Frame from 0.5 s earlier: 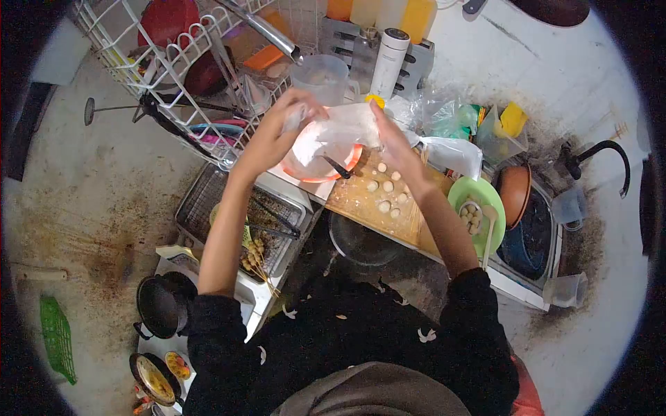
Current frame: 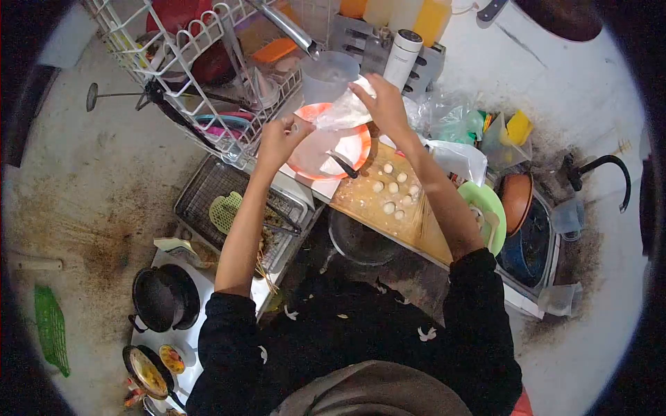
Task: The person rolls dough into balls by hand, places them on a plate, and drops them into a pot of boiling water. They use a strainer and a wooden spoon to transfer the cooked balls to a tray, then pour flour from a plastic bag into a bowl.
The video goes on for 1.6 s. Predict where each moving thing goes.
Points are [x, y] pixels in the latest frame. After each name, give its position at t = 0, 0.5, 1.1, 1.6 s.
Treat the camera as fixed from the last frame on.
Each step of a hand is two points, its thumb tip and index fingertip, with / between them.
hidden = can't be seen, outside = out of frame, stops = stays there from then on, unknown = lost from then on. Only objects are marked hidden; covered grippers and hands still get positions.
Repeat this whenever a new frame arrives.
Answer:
clear plastic bag of flour: [347, 108] [341, 102] [337, 101] [328, 103]
left hand: [307, 129]/[305, 126] [318, 126]/[316, 109] [314, 123]/[312, 110] [304, 126]/[302, 114]
right hand: [353, 87]/[362, 80] [340, 92]/[353, 77] [341, 79]/[343, 70] [327, 75]/[335, 66]

